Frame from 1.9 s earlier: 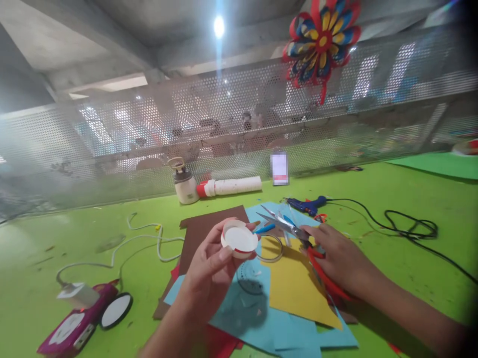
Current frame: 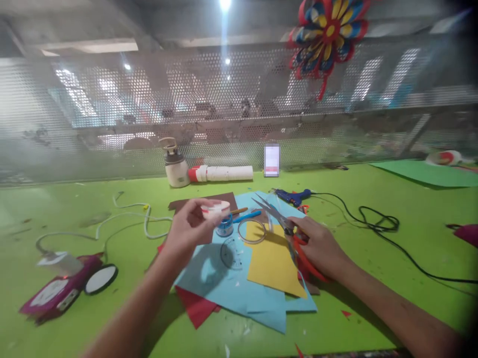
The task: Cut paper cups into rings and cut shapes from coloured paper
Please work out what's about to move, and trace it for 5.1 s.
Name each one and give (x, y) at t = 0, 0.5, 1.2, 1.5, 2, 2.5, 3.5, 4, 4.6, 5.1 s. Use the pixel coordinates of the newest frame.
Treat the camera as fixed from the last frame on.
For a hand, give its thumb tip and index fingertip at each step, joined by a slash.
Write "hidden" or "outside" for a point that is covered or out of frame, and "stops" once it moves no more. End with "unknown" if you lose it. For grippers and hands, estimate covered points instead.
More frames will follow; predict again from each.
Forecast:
white cut-off paper cup base: (216, 210) (198, 220) (196, 231) (201, 232) stops
red and yellow handled scissors: (289, 230) (287, 240) (286, 240) (288, 235) (298, 224) (290, 241) (286, 244) stops
left hand: (221, 216)/(215, 210) (198, 214)/(203, 213) (201, 242)/(198, 228) (206, 240)/(203, 230) (196, 222)/(193, 217) (194, 223)/(192, 217) (191, 225)/(192, 215) (195, 228)/(196, 218) stops
right hand: (289, 235)/(287, 225) (287, 245)/(279, 231) (282, 246)/(279, 233) (287, 240)/(286, 229) (295, 228)/(296, 218) (290, 251)/(284, 238) (247, 193)/(246, 189) (261, 211)/(257, 205) unknown

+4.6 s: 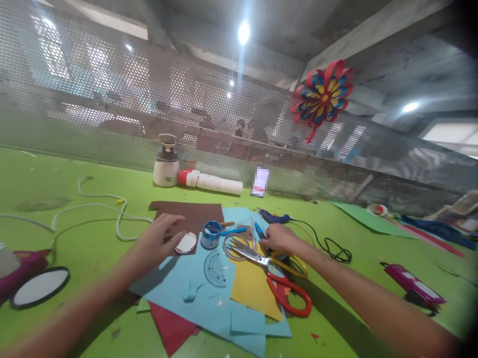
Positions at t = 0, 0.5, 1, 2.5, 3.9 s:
blue utility knife: hidden (259, 231) (265, 212) hidden hidden
small blue paint jar: (211, 235) (211, 235) (211, 235) (250, 196) hidden

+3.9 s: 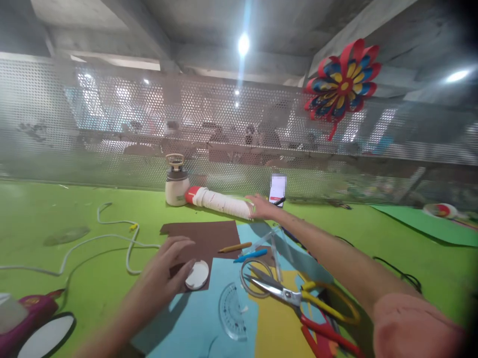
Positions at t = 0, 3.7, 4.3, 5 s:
red and white paper cup: hidden (260, 205) (266, 198) (242, 228)
left hand: (191, 260)/(196, 246) (249, 204)/(249, 197) unknown

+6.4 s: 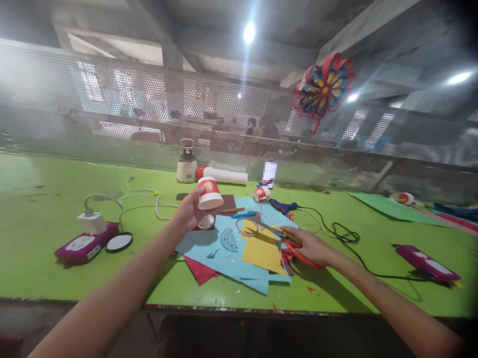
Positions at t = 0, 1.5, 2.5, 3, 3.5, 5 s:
red and yellow handled scissors: hidden (272, 238) (272, 235) (270, 235) (269, 231) (269, 228)
red and white paper cup: (209, 193) (218, 198) (224, 205) (222, 202) (218, 200) (250, 218)
left hand: (207, 188)/(213, 189) (220, 197)/(220, 191) (229, 200)/(227, 198) (228, 198)/(225, 195) (221, 197)/(217, 192) (249, 215)/(251, 206)

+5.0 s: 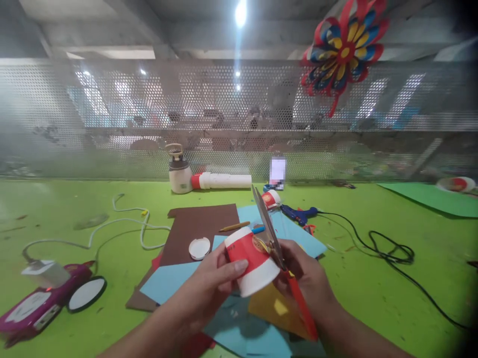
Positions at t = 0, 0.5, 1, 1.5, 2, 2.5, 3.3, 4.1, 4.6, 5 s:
red and yellow handled scissors: (282, 263) (280, 272) (277, 282) (279, 284) (278, 282) stops
red and white paper cup: (250, 261) (192, 211) (215, 223) (217, 225) (219, 226) (219, 227) (221, 228) (222, 229) (227, 233) (228, 234)
left hand: (247, 260)/(252, 236) (193, 209)/(192, 201) (212, 225)/(205, 205) (217, 227)/(210, 209) (219, 229)/(217, 215) (219, 230)/(218, 217) (219, 230)/(220, 216) (221, 231)/(220, 216) (226, 237)/(224, 221) (228, 238)/(227, 221)

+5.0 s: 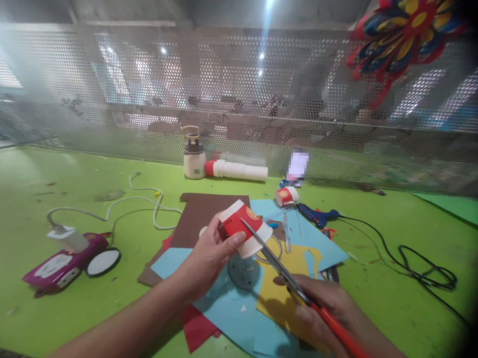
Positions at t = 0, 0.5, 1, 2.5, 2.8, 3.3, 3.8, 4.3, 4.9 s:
red and yellow handled scissors: (294, 286) (294, 288) (294, 288) (315, 299) (319, 273) (307, 276) (299, 269) stops
red and white paper cup: (245, 228) (246, 229) (246, 231) (237, 230) (232, 213) (236, 214) (243, 216) (251, 220) (252, 222)
left hand: (246, 232)/(244, 214) (246, 233)/(241, 209) (246, 233)/(240, 210) (222, 228)/(228, 205) (220, 212)/(223, 199) (236, 223)/(223, 208) (243, 230)/(236, 204) (251, 237)/(244, 208) (254, 240)/(244, 212)
right hand: (293, 308)/(270, 287) (294, 307)/(269, 290) (288, 310)/(273, 294) (306, 333)/(312, 322) (309, 290)/(302, 276) (297, 296)/(293, 279) (291, 287)/(291, 260) (295, 291)/(294, 254) (299, 289)/(295, 257)

